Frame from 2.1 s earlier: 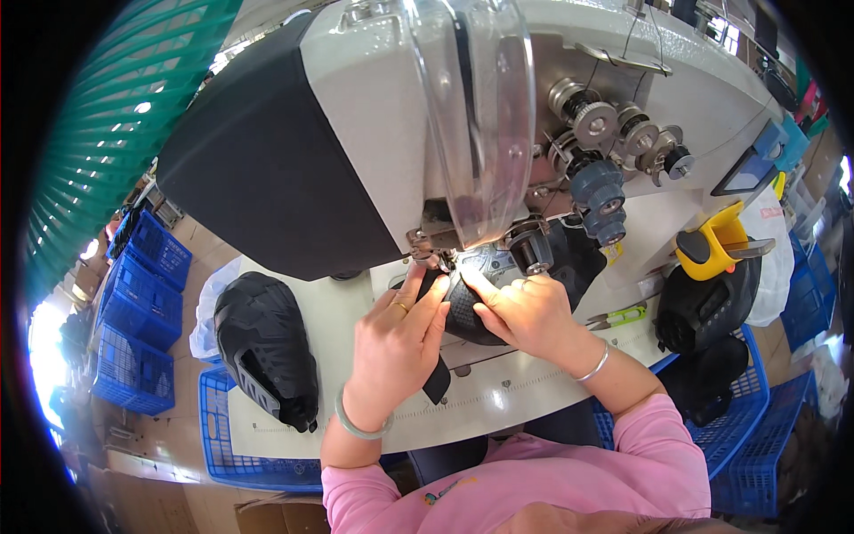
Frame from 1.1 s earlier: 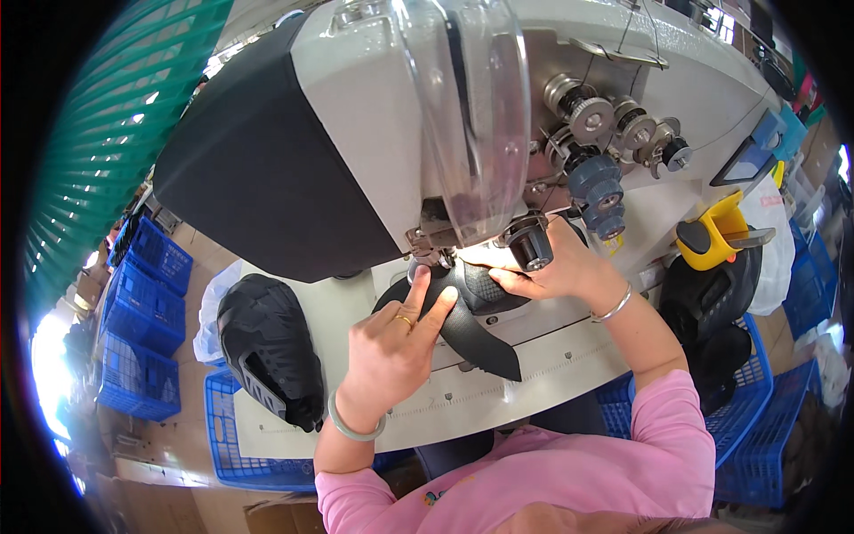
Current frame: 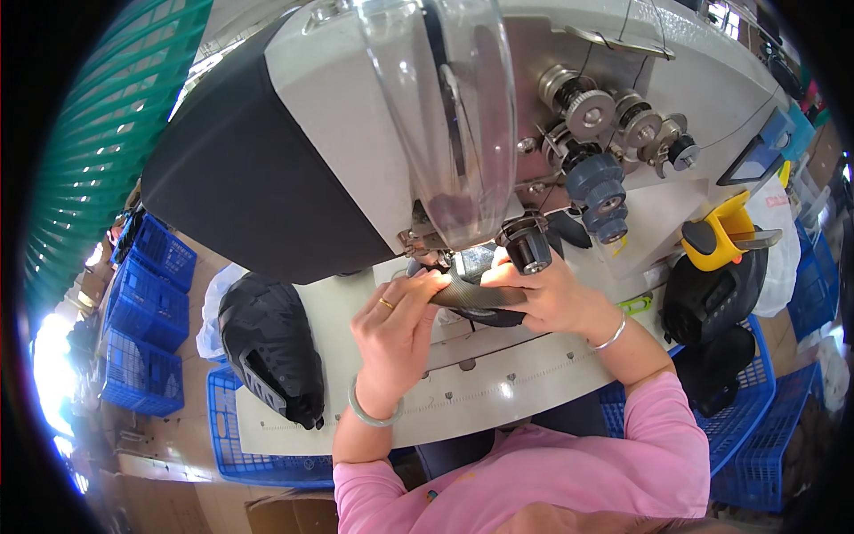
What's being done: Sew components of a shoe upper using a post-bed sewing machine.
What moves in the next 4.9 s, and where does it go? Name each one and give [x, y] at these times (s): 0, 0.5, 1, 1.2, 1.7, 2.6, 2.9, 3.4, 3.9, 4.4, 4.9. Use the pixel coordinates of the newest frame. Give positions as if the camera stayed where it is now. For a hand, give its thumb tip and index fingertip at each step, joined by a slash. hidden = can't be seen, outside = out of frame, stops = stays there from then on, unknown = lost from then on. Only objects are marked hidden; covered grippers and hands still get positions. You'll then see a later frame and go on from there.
black shoe upper: [488, 278] [479, 275] [486, 274] [490, 275] [494, 277] [482, 285] [489, 288] [492, 285] [489, 286] [501, 295] [496, 289]
curved black textured toe strip: [470, 295] [480, 315] [478, 306] [477, 308] [475, 302] [455, 287] [473, 305] [471, 304] [462, 299] [475, 312] [474, 306]
left hand: [434, 304]/[442, 281] [440, 317]/[450, 295] [434, 307]/[446, 281] [434, 303]/[447, 281] [437, 304]/[445, 286] [437, 301]/[434, 277] [441, 313]/[453, 288] [437, 314]/[448, 284] [439, 286]/[438, 269] [439, 318]/[448, 294] [439, 315]/[454, 288]
right hand: [507, 308]/[484, 299] [507, 317]/[485, 303] [488, 302]/[478, 288] [490, 300]/[476, 290] [494, 308]/[475, 282] [490, 315]/[466, 289] [488, 319]/[474, 302] [480, 327]/[469, 307] [470, 322]/[457, 293] [488, 326]/[471, 303] [481, 318]/[471, 301]

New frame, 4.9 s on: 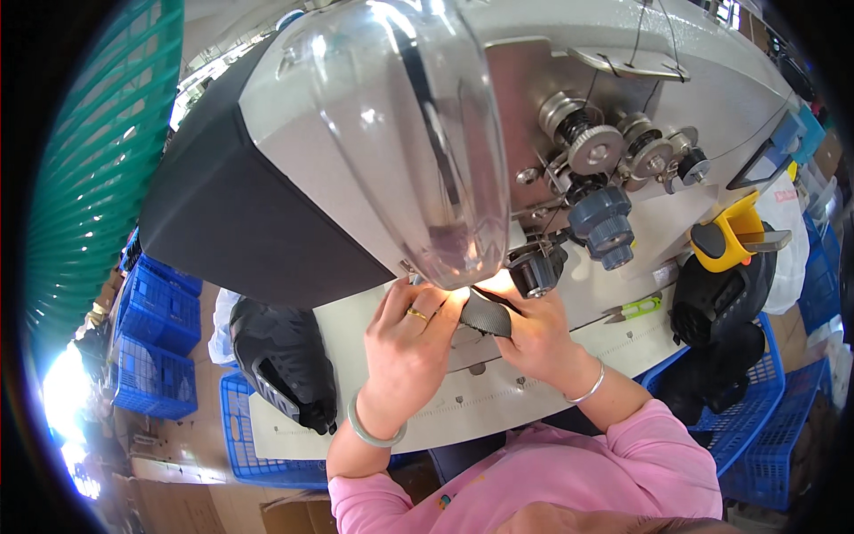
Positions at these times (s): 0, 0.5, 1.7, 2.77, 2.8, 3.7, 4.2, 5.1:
black shoe upper: [502, 296] [494, 287] [503, 289] [510, 294] [510, 293] [510, 286] [506, 287] [523, 283]
curved black textured toe strip: [480, 314] [470, 306] [476, 306] [470, 315] [470, 315] [460, 288] [470, 304] [467, 296]
left hand: [445, 324]/[460, 297] [442, 298]/[442, 286] [447, 319]/[455, 294] [443, 321]/[453, 301] [443, 322]/[453, 301] [434, 310]/[437, 290] [445, 325]/[455, 297] [444, 317]/[453, 291]
right hand: [488, 325]/[477, 309] [465, 330]/[460, 302] [493, 326]/[481, 305] [499, 330]/[481, 307] [502, 329]/[482, 306] [505, 317]/[478, 301] [506, 315]/[484, 294] [487, 323]/[478, 298]

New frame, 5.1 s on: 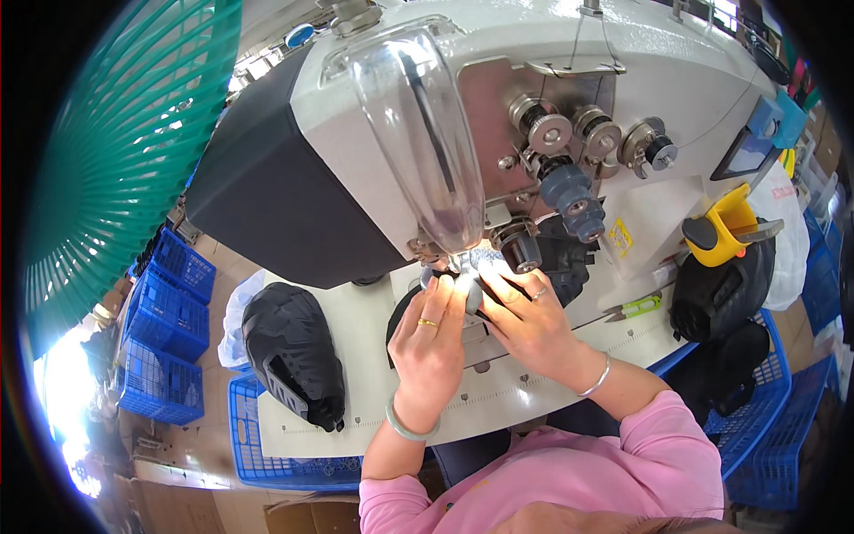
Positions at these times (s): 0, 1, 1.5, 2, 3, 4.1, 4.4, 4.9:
black shoe upper: [523, 280] [527, 280] [524, 283] [526, 282] [506, 289] [447, 278] [443, 277] [438, 272]
curved black textured toe strip: [471, 294] [461, 280] [454, 274] [462, 274] [465, 276] hidden hidden hidden
left hand: [449, 313]/[457, 288] [449, 310]/[458, 292] [440, 297]/[450, 283] [445, 295]/[450, 284] [448, 289]/[454, 277] [418, 256]/[423, 251] [423, 263]/[430, 264] [416, 258]/[422, 248]
right hand: [490, 320]/[481, 295] [495, 305]/[480, 272] [489, 301]/[482, 263] [485, 298]/[480, 260] [484, 267]/[491, 265] [503, 295]/[484, 268] [501, 291]/[483, 267] [500, 272]/[485, 257]

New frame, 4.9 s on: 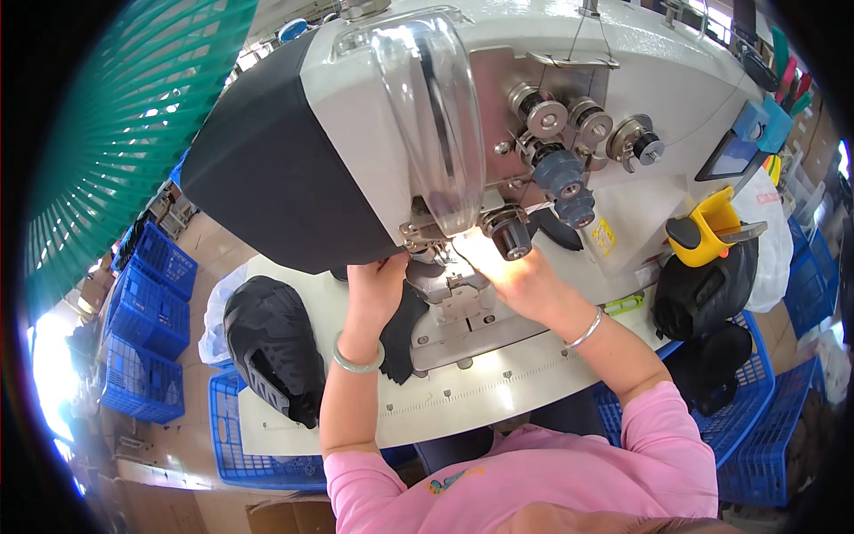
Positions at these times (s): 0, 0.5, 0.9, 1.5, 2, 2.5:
black shoe upper: [422, 267] [324, 274] [453, 377] [487, 390] [484, 391] [479, 394]
curved black textured toe strip: hidden hidden [441, 314] [468, 329] [462, 331] [460, 336]
left hand: [400, 253]/[406, 243] [273, 227]/[264, 216] [420, 324]/[411, 331] [453, 326]/[468, 342] [436, 361]/[469, 333] [457, 360]/[461, 351]
right hand: [484, 268]/[470, 253] [496, 241]/[491, 226] [441, 327]/[436, 315] [475, 311]/[477, 342] [477, 309]/[481, 340] [473, 325]/[478, 348]

